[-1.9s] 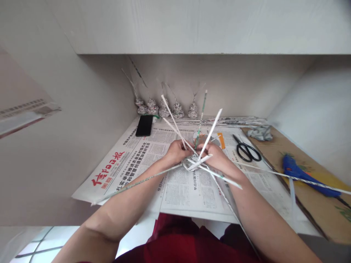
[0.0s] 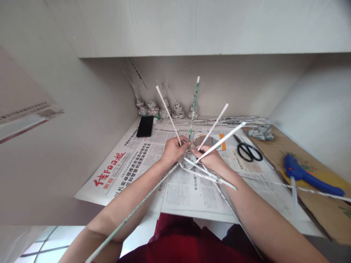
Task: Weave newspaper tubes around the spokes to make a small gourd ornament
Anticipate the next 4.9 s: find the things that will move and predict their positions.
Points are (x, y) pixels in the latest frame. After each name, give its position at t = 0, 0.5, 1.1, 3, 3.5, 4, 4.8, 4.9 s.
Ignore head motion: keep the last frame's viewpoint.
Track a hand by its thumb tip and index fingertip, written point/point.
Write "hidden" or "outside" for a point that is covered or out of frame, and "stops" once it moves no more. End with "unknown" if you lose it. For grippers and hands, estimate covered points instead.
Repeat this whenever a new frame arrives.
partly woven newspaper gourd with long spokes: (188, 161) (190, 161) (190, 161) (188, 150) (191, 152) (191, 154) (194, 161) (194, 161)
left hand: (191, 144)/(190, 145) (191, 153)/(189, 150) (190, 153)/(191, 153) (190, 142)/(182, 143) (192, 144)/(185, 145) (192, 145)/(185, 145) (197, 152)/(190, 151) (196, 152)/(190, 151)

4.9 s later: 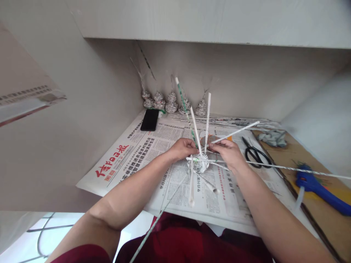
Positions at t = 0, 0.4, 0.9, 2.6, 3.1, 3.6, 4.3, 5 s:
partly woven newspaper gourd with long spokes: (199, 161) (197, 158) (200, 151) (200, 162) (199, 162) stops
left hand: (202, 153)/(196, 151) (199, 149)/(192, 147) (198, 147)/(194, 143) (200, 154)/(202, 152) (199, 153)/(200, 151) (199, 150)/(197, 150) (205, 149)/(199, 147) (207, 155)/(201, 148)
right hand: (208, 144)/(211, 144) (228, 136)/(225, 140) (207, 147)/(205, 151) unknown

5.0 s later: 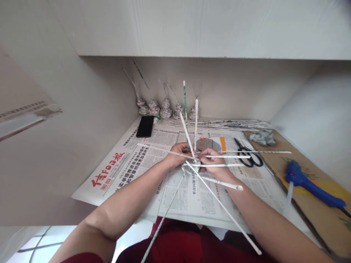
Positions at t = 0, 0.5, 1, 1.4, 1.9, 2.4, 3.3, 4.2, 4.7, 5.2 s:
left hand: (200, 158)/(195, 151) (193, 151)/(191, 145) (194, 157)/(193, 155) (195, 157)/(196, 153) (197, 152)/(195, 149) (193, 150)/(192, 148) (193, 152)/(193, 150) (193, 154)/(194, 151) (193, 149)/(191, 151) (194, 155)/(194, 148)
right hand: (196, 155)/(200, 156) (194, 155)/(197, 159) (193, 156)/(196, 156) (199, 151)/(202, 149) (207, 144)/(206, 146) (197, 152)/(197, 150) (201, 148)/(202, 149) unknown

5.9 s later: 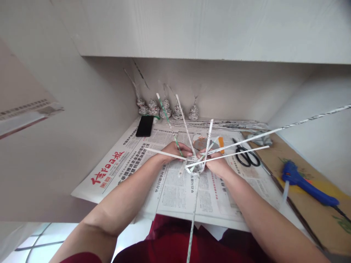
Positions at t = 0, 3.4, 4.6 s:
partly woven newspaper gourd with long spokes: (195, 164) (196, 162) (189, 169)
left hand: (193, 155)/(193, 153) (194, 153)/(191, 154) (193, 161)/(190, 161)
right hand: (198, 157)/(198, 156) (198, 152)/(200, 153) (188, 175)/(187, 170)

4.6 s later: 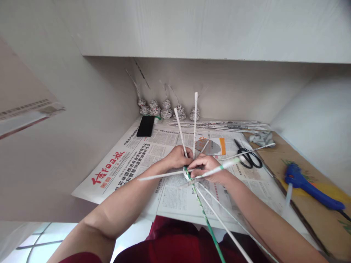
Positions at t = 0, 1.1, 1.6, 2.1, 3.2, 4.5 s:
partly woven newspaper gourd with long spokes: (190, 170) (196, 163) (197, 159) (196, 157) (196, 160) (194, 162)
left hand: (195, 162)/(192, 162) (197, 154)/(193, 154) (197, 150)/(196, 148) (193, 149)/(194, 147) (195, 153)/(196, 151) (194, 151)/(194, 154)
right hand: (189, 176)/(188, 171) (209, 146)/(210, 147) (206, 146)/(206, 149) (202, 152)/(202, 151) (199, 152)/(198, 152) (197, 154)/(199, 158)

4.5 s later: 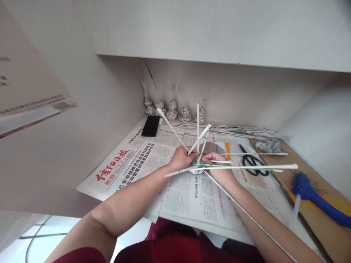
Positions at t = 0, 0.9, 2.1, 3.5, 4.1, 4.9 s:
left hand: (199, 154)/(198, 157) (198, 157)/(201, 150) (202, 164)/(203, 159) (202, 157)/(198, 157) (200, 154)/(196, 154) (199, 154)/(196, 154)
right hand: (201, 158)/(203, 161) (206, 156)/(206, 157) (202, 163)/(205, 163) (206, 152)/(205, 160) (212, 150)/(204, 152) (213, 152)/(215, 144)

